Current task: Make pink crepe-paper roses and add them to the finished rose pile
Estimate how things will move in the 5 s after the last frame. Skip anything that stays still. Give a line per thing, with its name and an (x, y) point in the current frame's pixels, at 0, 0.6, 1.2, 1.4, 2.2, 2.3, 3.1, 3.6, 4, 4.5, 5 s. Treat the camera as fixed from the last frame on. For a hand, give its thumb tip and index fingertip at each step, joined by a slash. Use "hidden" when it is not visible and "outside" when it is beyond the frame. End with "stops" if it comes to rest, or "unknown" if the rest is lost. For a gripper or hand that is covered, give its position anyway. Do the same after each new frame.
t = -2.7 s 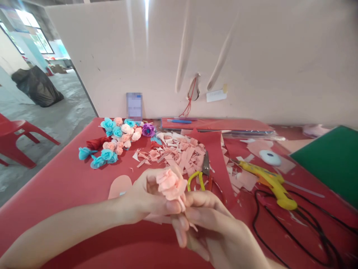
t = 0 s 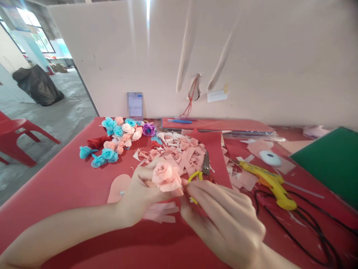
pink crepe-paper rose: (167, 176) (194, 154) (190, 158) (189, 159) (187, 165) (187, 160) (192, 156) (188, 158) (190, 159) (192, 159) (188, 164)
left hand: (187, 190)/(180, 190) (177, 179)/(182, 165) (179, 176)/(182, 174) (176, 174)/(182, 176) (182, 176)/(182, 186) (182, 174)/(183, 182) (178, 174)/(172, 175) (179, 170)/(184, 174) (184, 174)/(182, 185) (170, 159)/(170, 169) (185, 178)/(170, 176)
right hand: (185, 192)/(180, 197) (198, 180)/(204, 213) (191, 181)/(194, 208) (186, 182)/(184, 204) (177, 180)/(173, 197) (178, 178)/(175, 196) (186, 176)/(184, 194) (184, 179)/(184, 200) (181, 180)/(178, 197) (187, 177)/(186, 197) (181, 184)/(179, 206)

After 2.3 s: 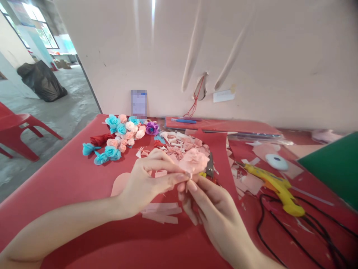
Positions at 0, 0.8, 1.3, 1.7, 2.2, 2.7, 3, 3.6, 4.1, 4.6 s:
pink crepe-paper rose: (195, 161) (199, 157) (196, 159) (197, 160) (200, 160) (195, 165) (193, 167) (197, 172) (204, 196) (187, 173)
left hand: (188, 175)/(190, 184) (185, 175)/(178, 176) (185, 171)/(191, 176) (191, 175)/(189, 186) (176, 159)/(175, 170) (192, 180)/(176, 177) (192, 180)/(176, 175) (197, 188)/(172, 173) (185, 172)/(176, 174) (172, 160)/(179, 172)
right hand: (185, 179)/(180, 197) (192, 177)/(190, 196) (191, 180)/(190, 202) (187, 182)/(184, 199) (194, 179)/(193, 200) (187, 186)/(184, 209) (187, 186)/(184, 209) (191, 184)/(193, 185) (193, 184)/(192, 182) (191, 183)/(185, 181)

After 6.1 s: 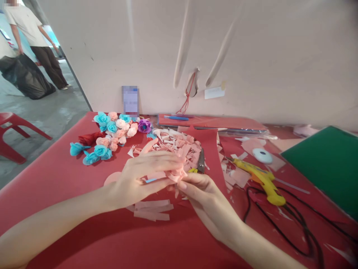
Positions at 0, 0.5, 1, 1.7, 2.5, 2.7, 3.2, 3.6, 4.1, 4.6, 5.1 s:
pink crepe-paper rose: (176, 173) (176, 177) (179, 175) (173, 183) (123, 131) (88, 130) (96, 136) stops
left hand: (172, 180)/(185, 168) (170, 177)/(179, 174) (174, 182)/(177, 149) (176, 201)/(175, 183) (121, 131)/(127, 133) (93, 128)/(96, 129) (102, 135)/(102, 139) (101, 128)/(100, 135) (95, 128)/(97, 133) (103, 133)/(99, 138) (103, 135)/(101, 136)
right hand: (176, 183)/(177, 183) (171, 188)/(171, 177) (177, 183)/(175, 179) (186, 186)/(177, 182) (174, 181)/(167, 173) (168, 186)/(158, 180) (168, 185)/(157, 179) (168, 187)/(156, 180) stops

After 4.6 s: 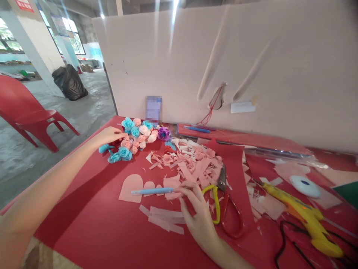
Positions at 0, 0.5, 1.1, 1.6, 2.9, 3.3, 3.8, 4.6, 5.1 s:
pink crepe-paper rose: (121, 137) (120, 136) (112, 140) (115, 147) hidden hidden hidden (116, 149) (116, 149)
left hand: (127, 135)/(123, 139) (126, 137)/(124, 138) (114, 138)/(115, 139) (118, 145)/(118, 143) (119, 147)/(125, 135) (117, 147)/(123, 136) (118, 147)/(121, 136) (120, 164)/(119, 166) (129, 184)/(133, 188)

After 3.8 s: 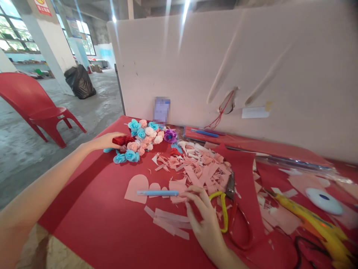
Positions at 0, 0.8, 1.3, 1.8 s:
left hand: (125, 146)/(128, 136) (128, 163)/(126, 165) (136, 184)/(138, 188) (138, 188)/(145, 190)
right hand: (189, 201)/(179, 197) (191, 200)/(180, 196) (190, 200)/(180, 198) (187, 202)/(176, 190)

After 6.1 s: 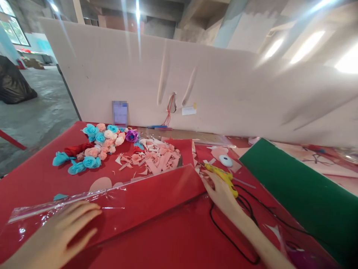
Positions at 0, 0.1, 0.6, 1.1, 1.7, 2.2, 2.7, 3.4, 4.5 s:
plastic pack of colored crepe paper: (115, 211) (115, 212) (117, 199) (114, 225) (120, 217) (120, 215) (124, 214) (128, 209) (133, 205)
right hand: (201, 176)/(199, 172) (200, 178)/(199, 175) (217, 168)/(205, 162) (188, 173)/(188, 167) (198, 189)/(197, 197) (200, 188)/(201, 197) (202, 189)/(193, 189) (204, 191)/(200, 187) (207, 192)/(202, 188)

